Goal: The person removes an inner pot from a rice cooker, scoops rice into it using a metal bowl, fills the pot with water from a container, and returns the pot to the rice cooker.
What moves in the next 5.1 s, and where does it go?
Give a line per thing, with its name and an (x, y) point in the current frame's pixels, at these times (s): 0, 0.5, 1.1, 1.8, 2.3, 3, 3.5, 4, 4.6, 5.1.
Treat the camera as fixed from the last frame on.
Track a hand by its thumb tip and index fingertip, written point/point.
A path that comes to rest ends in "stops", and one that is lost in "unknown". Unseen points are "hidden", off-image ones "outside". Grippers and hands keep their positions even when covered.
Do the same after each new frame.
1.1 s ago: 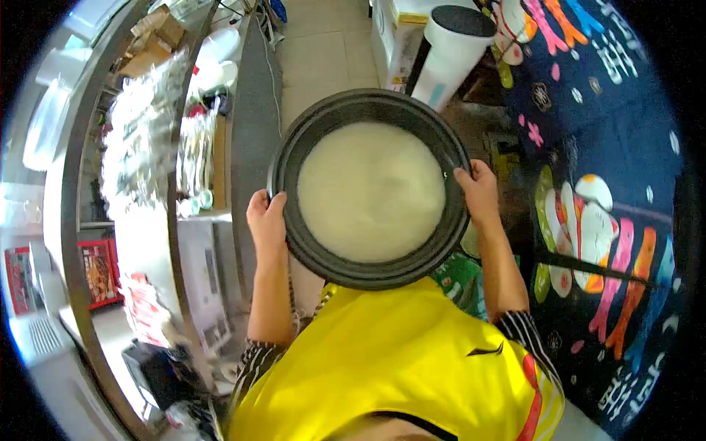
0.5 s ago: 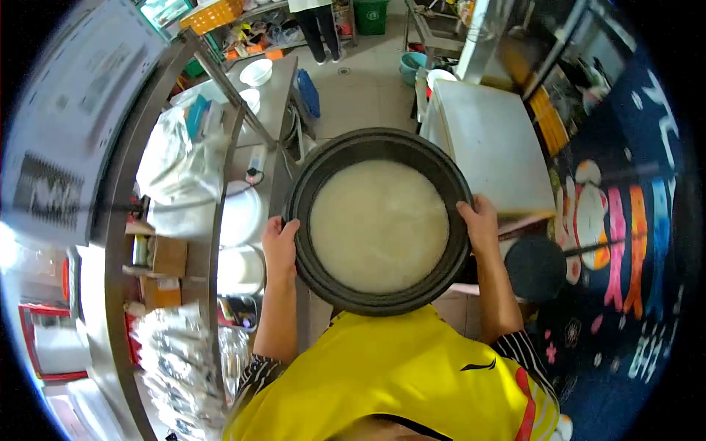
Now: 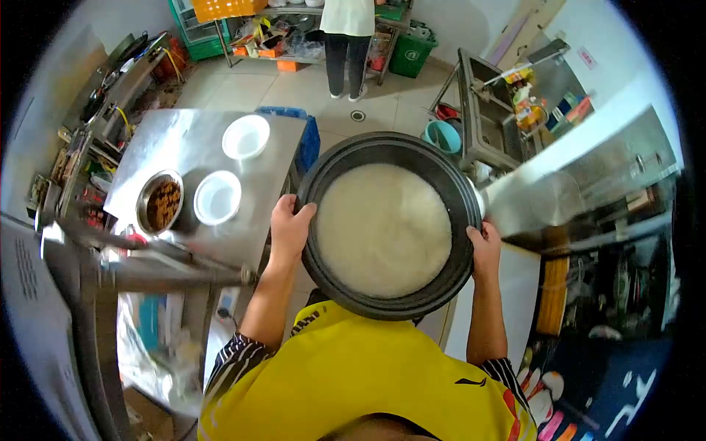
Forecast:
dark inner pot with rice: (387, 226) (356, 52) (305, 17) (231, 21) (171, 43) (100, 113) (62, 177) (41, 227) (29, 253) (31, 258)
left hand: (310, 205)/(304, 202) (304, 55)/(301, 59) (272, 28)/(270, 31) (211, 35)/(209, 40) (160, 59)/(159, 63) (95, 129)/(95, 132) (58, 193)/(58, 195) (37, 248)/(38, 250) (27, 274)/(27, 275) (28, 275)/(29, 277)
right hand: (471, 226)/(469, 224) (411, 39)/(414, 43) (336, 0)/(337, 2) (245, 4)/(246, 5) (175, 28)/(176, 29) (99, 102)/(100, 103) (60, 167)/(61, 167) (40, 212)/(41, 213) (28, 233)/(29, 233) (30, 237)/(31, 236)

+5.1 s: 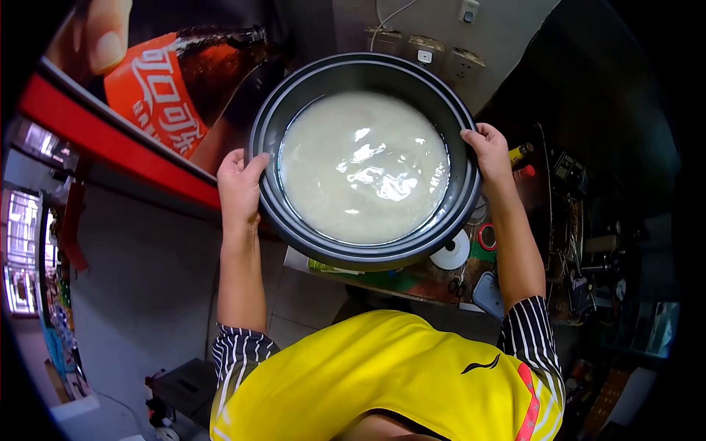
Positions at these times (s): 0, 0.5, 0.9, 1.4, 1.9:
dark inner pot with rice: (364, 162) (359, 148) (359, 162) (360, 164) (362, 167)
left hand: (265, 154)/(259, 151) (275, 143)/(271, 140) (286, 160)/(274, 166) (290, 164)/(276, 170) (290, 167)/(274, 168)
right hand: (464, 131)/(464, 132) (442, 127)/(445, 130) (433, 144)/(438, 150) (429, 145)/(438, 151) (424, 151)/(435, 154)

